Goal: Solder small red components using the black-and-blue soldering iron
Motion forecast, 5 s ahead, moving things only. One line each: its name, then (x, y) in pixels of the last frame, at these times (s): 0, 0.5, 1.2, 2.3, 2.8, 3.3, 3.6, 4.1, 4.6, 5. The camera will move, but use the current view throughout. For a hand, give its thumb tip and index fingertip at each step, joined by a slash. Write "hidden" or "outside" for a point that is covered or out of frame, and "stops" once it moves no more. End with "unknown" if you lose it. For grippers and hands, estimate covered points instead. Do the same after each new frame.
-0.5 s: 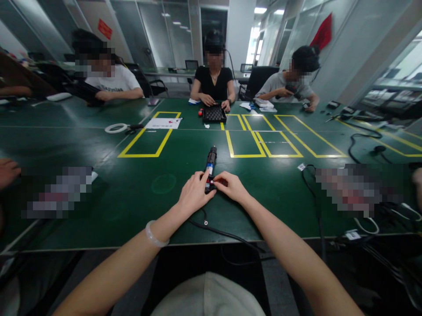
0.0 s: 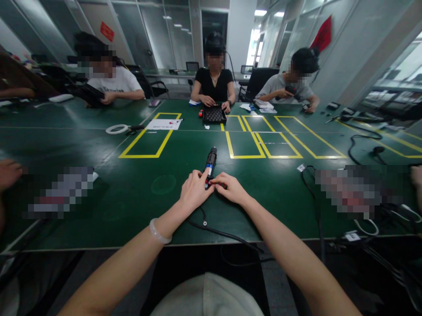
black-and-blue corded soldering tool: (209, 169) (193, 164) (135, 149) (133, 152) stops
small red component: (208, 183) hidden hidden (195, 177) (207, 186) (209, 184) (210, 186) (210, 184) (208, 187) (210, 184)
left hand: (213, 185)/(210, 169) (193, 181)/(191, 166) (137, 164)/(130, 156) (196, 168)/(200, 165) (207, 180)/(213, 177) (209, 186)/(209, 184) (209, 187)/(210, 185) (208, 186)/(210, 185) (205, 186)/(208, 185) (191, 174)/(196, 163)
right hand: (217, 187)/(209, 183) (218, 186)/(212, 182) (217, 185)/(212, 181) (216, 186)/(211, 180) (210, 185)/(211, 186) (209, 188)/(210, 183) (211, 182)/(212, 186) (213, 179)/(213, 187) (209, 190)/(210, 186) (211, 187)/(212, 184)

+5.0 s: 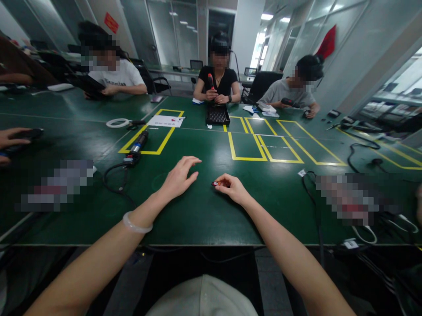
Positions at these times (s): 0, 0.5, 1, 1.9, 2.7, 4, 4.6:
black-and-blue corded soldering tool: (137, 147) (140, 146) (174, 159) (219, 169) (218, 169) (217, 167) (165, 153)
small red component: (214, 184) (217, 183) (216, 183) (218, 182) (216, 183) (209, 182) (177, 171)
left hand: (196, 173)/(200, 162) (143, 161)/(134, 153) (175, 177)/(169, 162) (216, 189)/(214, 172) (216, 189)/(213, 172) (213, 183)/(210, 169) (163, 167)/(158, 155)

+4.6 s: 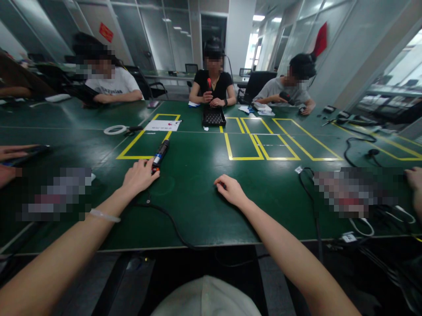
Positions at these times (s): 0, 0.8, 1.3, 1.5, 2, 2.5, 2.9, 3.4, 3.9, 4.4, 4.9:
black-and-blue corded soldering tool: (159, 157) (138, 152) (137, 153) (136, 154) (136, 154) (136, 154) (136, 154) (136, 154) (142, 158) (188, 168) (206, 171)
small red component: (174, 174) (137, 164) (161, 173) (171, 176) (202, 187) (209, 186) (207, 186) (209, 184) stops
left hand: (160, 171)/(154, 159) (140, 167)/(134, 161) (138, 163)/(133, 163) (141, 159)/(138, 158) (205, 180)/(210, 174) (209, 190)/(210, 184) (207, 188)/(208, 186) (158, 168)/(149, 153) (149, 174)/(143, 159) (197, 189)/(193, 172) (211, 193)/(208, 174)
right hand: (218, 185)/(214, 186) (218, 185)/(215, 186) (217, 186)/(214, 186) (218, 185)/(214, 186) (210, 191)/(207, 181) (211, 184)/(211, 188) (208, 189)/(210, 186) (211, 186)/(212, 184) (211, 187)/(211, 184) (212, 186)/(213, 183) (213, 187)/(213, 187)

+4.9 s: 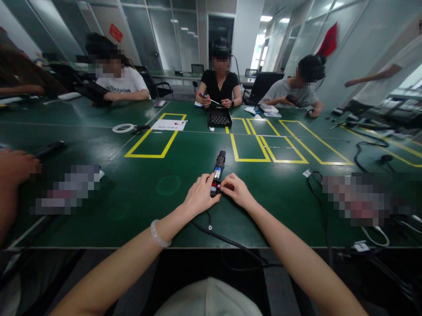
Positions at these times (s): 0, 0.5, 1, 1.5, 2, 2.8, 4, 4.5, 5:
black-and-blue corded soldering tool: (218, 173) (220, 173) (201, 167) (156, 152) (145, 149) stops
small red component: (219, 187) (220, 187) (195, 180) hidden hidden (206, 179) (216, 187) (217, 189) (218, 184)
left hand: (219, 194)/(216, 175) (222, 188)/(217, 172) (201, 182)/(197, 167) (157, 165)/(150, 155) (147, 163)/(142, 159) (208, 169)/(211, 168) (216, 184)/(216, 187) (217, 185)/(216, 189) (181, 168)/(180, 156)
right hand: (221, 189)/(221, 189) (226, 183)/(224, 185) (228, 182)/(225, 183) (227, 184)/(224, 185) (226, 184)/(223, 185) (224, 186)/(222, 184) stops

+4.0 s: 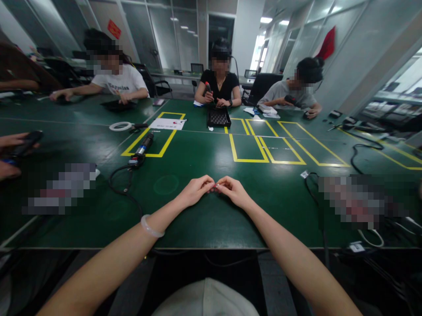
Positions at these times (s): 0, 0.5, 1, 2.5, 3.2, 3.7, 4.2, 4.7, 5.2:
black-and-blue corded soldering tool: (142, 150) (142, 150) (142, 150) (214, 173) (218, 172) (199, 165) (144, 150) (137, 147) (136, 146)
small red component: (215, 187) (215, 190) (217, 185) (215, 188) hidden hidden hidden hidden (134, 161)
left hand: (215, 185)/(215, 187) (215, 186)/(215, 190) (180, 167)/(178, 156) (213, 196)/(215, 174) (218, 189)/(216, 172) (196, 184)/(195, 167) (147, 165)/(142, 155) (138, 162)/(130, 157) (138, 164)/(131, 161)
right hand: (217, 187)/(218, 187) (218, 187)/(218, 189) (220, 188)/(217, 183) (220, 191)/(218, 190) (223, 187)/(219, 187) (226, 185)/(222, 185) stops

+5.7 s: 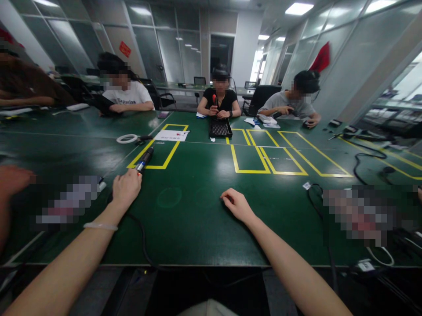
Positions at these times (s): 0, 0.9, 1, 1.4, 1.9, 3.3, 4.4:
black-and-blue corded soldering tool: (142, 163) (147, 169) (147, 169) (147, 169) (147, 169) (155, 169) (218, 188)
small red component: (166, 184) (219, 201) (218, 201) (221, 199) (219, 200) stops
left hand: (142, 176)/(135, 176) (221, 194)/(226, 193) (220, 193)/(224, 193) (222, 202)/(222, 200) (220, 196)/(218, 203) (160, 184)/(153, 174) (217, 207)/(215, 187)

